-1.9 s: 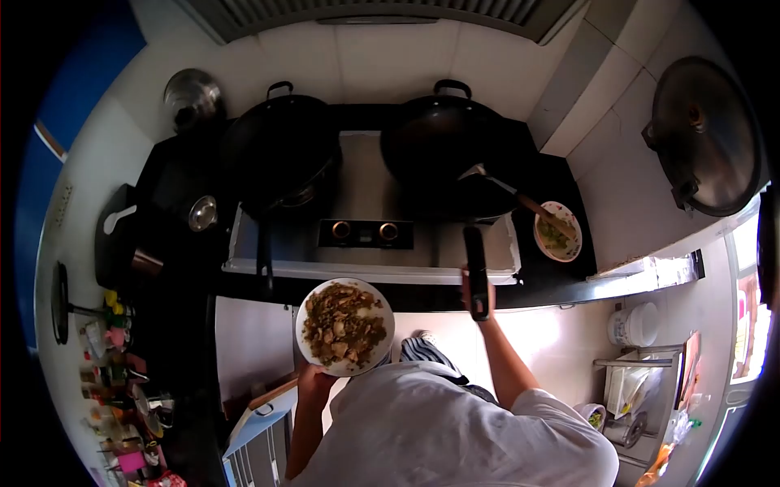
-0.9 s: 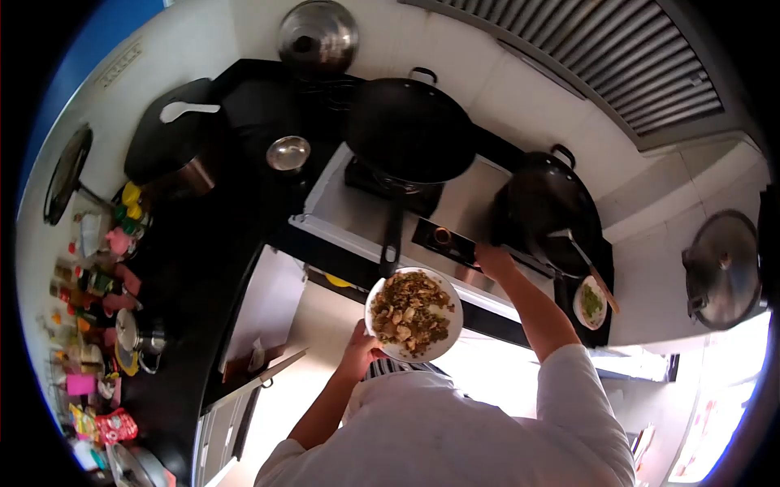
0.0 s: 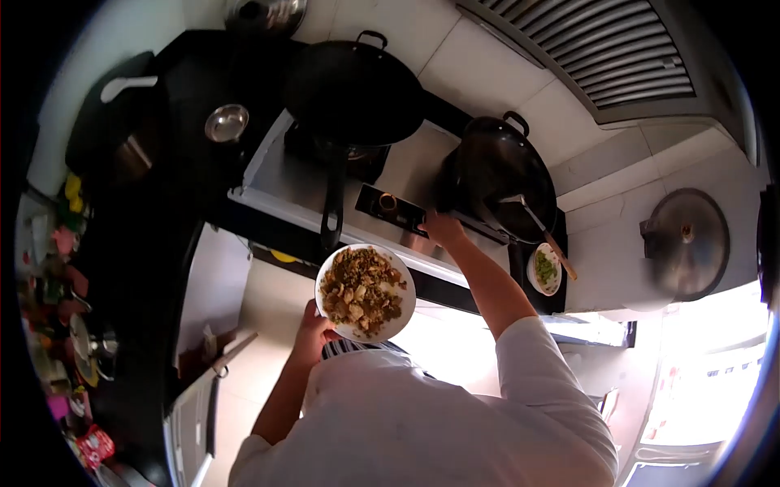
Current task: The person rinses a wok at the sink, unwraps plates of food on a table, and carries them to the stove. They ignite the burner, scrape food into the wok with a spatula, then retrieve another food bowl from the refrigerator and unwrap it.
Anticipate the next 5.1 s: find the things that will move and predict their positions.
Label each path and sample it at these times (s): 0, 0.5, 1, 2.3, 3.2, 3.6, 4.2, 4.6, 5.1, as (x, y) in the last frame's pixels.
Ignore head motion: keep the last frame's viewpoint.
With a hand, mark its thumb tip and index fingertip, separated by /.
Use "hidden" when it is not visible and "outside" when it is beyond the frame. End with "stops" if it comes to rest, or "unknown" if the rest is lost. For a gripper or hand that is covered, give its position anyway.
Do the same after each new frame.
white plate with red flower pattern: (366, 293) (362, 290) (361, 291) (361, 292) (360, 292) (360, 293) (363, 293) (363, 302) (361, 334)
stir-fried meat and vegetables: (362, 291) (358, 288) (358, 288) (357, 289) (357, 291) (356, 292) (360, 289) (361, 293) (357, 332)
metal spatula with wooden handle: (542, 229) (542, 229) (542, 229) (542, 229) (542, 229) (542, 229) (542, 229) (498, 239) (456, 267)
black wok with long handle: (507, 179) (507, 179) (507, 179) (507, 179) (507, 179) (507, 179) (484, 179) (403, 400) (403, 400)
round copper-rimmed stove knob: (427, 220) (420, 220) (419, 218) (422, 214) (422, 213) (421, 212) (352, 404) stops
left hand: (329, 321)/(329, 299) (331, 319)/(328, 295) (329, 318)/(327, 294) (330, 320)/(327, 295) (328, 319)/(327, 295) (329, 320)/(327, 295) (320, 319)/(319, 288) (308, 316)/(313, 285) (327, 340)/(329, 322)
right hand: (417, 228)/(432, 222) (416, 228)/(427, 220) (415, 225)/(426, 217) (424, 223)/(427, 209) (424, 222)/(426, 205) (423, 222)/(424, 205) (494, 295)/(485, 297) (502, 308)/(514, 301) (447, 392)/(456, 381)

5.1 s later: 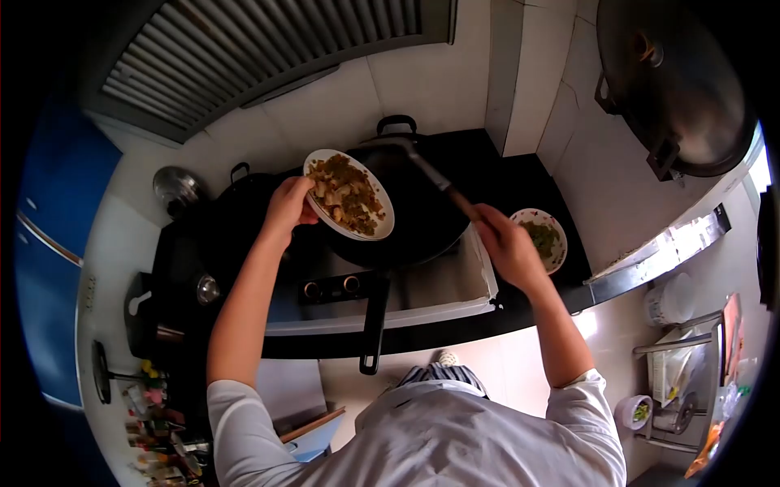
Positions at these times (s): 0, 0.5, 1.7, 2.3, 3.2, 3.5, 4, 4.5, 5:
white plate with red flower pattern: (349, 195) (357, 190) (352, 203) (356, 199) (360, 205) (359, 206) (360, 206) (359, 209) (359, 213)
stir-fried meat and vegetables: (345, 195) (358, 194) (396, 212) (429, 221) stops
metal spatula with wooden handle: (444, 185) (399, 205) (421, 207) (419, 204) (424, 198) (428, 217) (422, 220) (421, 225) (408, 216)
left hand: (309, 178)/(315, 186) (313, 169)/(323, 178) (328, 168)/(330, 181) (331, 165)/(332, 180) (341, 170)/(342, 178) (340, 168)/(342, 177) (339, 171)/(341, 177) (338, 171)/(339, 179) (336, 174)/(335, 187)
right hand: (481, 226)/(481, 208) (443, 244)/(441, 223) (474, 223)/(460, 204) (471, 223)/(453, 201) (477, 204)/(477, 200) (481, 225)/(462, 215) (475, 232)/(461, 222) (476, 236)/(460, 223) (466, 234)/(449, 220)

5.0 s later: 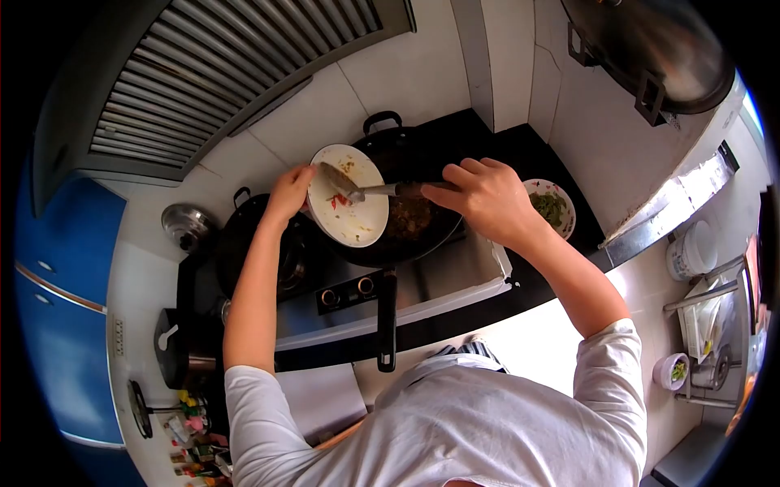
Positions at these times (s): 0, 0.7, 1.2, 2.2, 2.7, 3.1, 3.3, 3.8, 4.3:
white plate with red flower pattern: (349, 196) (347, 193) (348, 200) (354, 184) (349, 178) (344, 184) (349, 181) stops
metal spatula with wooden handle: (396, 190) (412, 182) (417, 151) (395, 184) (398, 206) (425, 195) (404, 190) (412, 183) (404, 180)
left hand: (312, 167)/(317, 178) (312, 165)/(317, 171) (315, 169)/(320, 178) (302, 165)/(313, 169) (297, 161)/(310, 163) (301, 157)/(309, 163) (311, 153)/(312, 155) (322, 154)/(322, 153) (321, 151)/(318, 149)
right hand: (458, 201)/(436, 191) (457, 196)/(449, 183) (467, 180)/(453, 160) (434, 222)/(432, 203) (449, 237)/(441, 217) (479, 213)/(467, 199) (459, 207)/(447, 192) (467, 190)/(455, 180) (462, 184)/(447, 173)

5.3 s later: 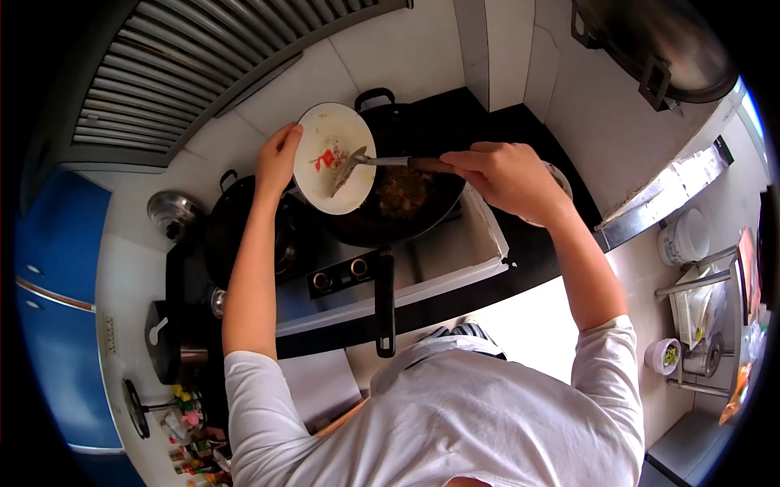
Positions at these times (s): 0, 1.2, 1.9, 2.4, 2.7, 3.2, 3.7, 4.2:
white plate with red flower pattern: (334, 158) (305, 137) (183, 348) (244, 430) (246, 421) (245, 422) hidden hidden
metal spatula with wooden handle: (407, 162) (468, 182) (433, 181) (443, 201) (459, 211) (459, 211) hidden hidden
left hand: (298, 128)/(296, 126) (254, 139)/(256, 135) (180, 400)/(181, 383) (250, 459)/(251, 452) (255, 439)/(255, 436) (261, 424)/(258, 429) (496, 380)/(490, 374) (644, 354)/(641, 351)
right hand: (466, 170)/(452, 159) (517, 193)/(508, 184) (461, 200)/(443, 191) (498, 257)/(495, 234) (590, 344)/(589, 327) (613, 450)/(613, 442) outside (687, 458)/(682, 462)

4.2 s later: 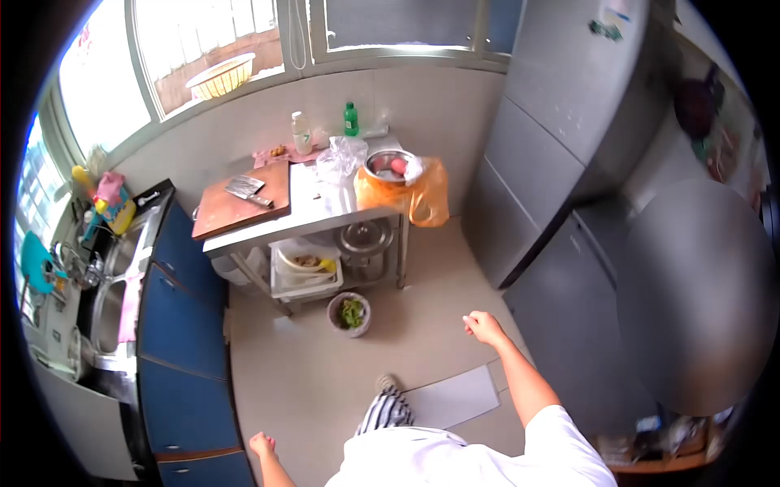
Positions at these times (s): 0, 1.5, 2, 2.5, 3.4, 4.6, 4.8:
silver refrigerator door: (575, 73) (545, 55) (509, 50) (650, 118) (649, 138) (619, 96) (578, 76)
small white bowl of vegetables: hidden hidden hidden (546, 31) (585, 61) (482, 41) (436, 38)
clear plastic wrap: hidden hidden hidden (546, 26) (588, 60) (483, 38) (436, 34)
left hand: (260, 431)/(259, 432) (348, 159)/(345, 161) (382, 140)/(386, 139) (478, 109)/(482, 109) (589, 71)/(586, 60) (481, 76)/(478, 64) (427, 91)/(424, 76)
right hand: (464, 322)/(468, 330) (464, 75)/(464, 72) (483, 155)/(468, 162) (577, 229)/(551, 220) (590, 228)/(572, 222) (566, 214)/(543, 206) (538, 190)/(516, 190)

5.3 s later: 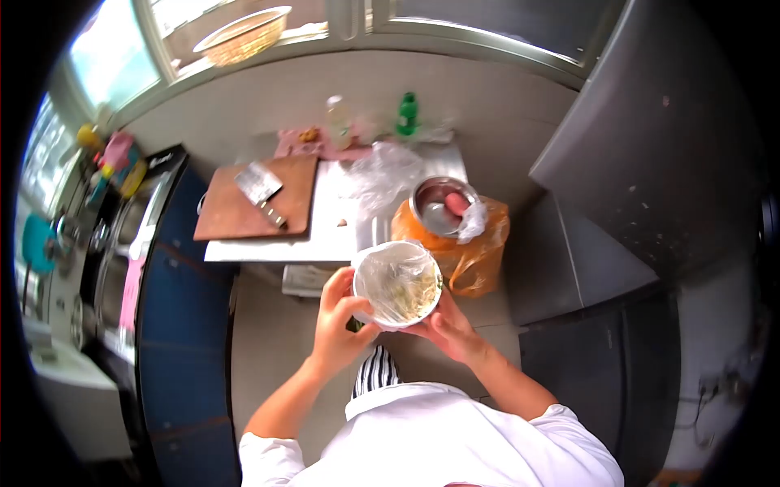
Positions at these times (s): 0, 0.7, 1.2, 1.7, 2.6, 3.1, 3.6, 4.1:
small white bowl of vegetables: (397, 285) outside outside outside outside outside stops
clear plastic wrap: (397, 280) outside hidden hidden hidden hidden (197, 463) (306, 366)
left hand: (384, 323)/(371, 306) outside outside outside outside outside outside outside
right hand: (439, 314)/(420, 277) outside/(231, 474) outside (129, 485)/(134, 484) unknown

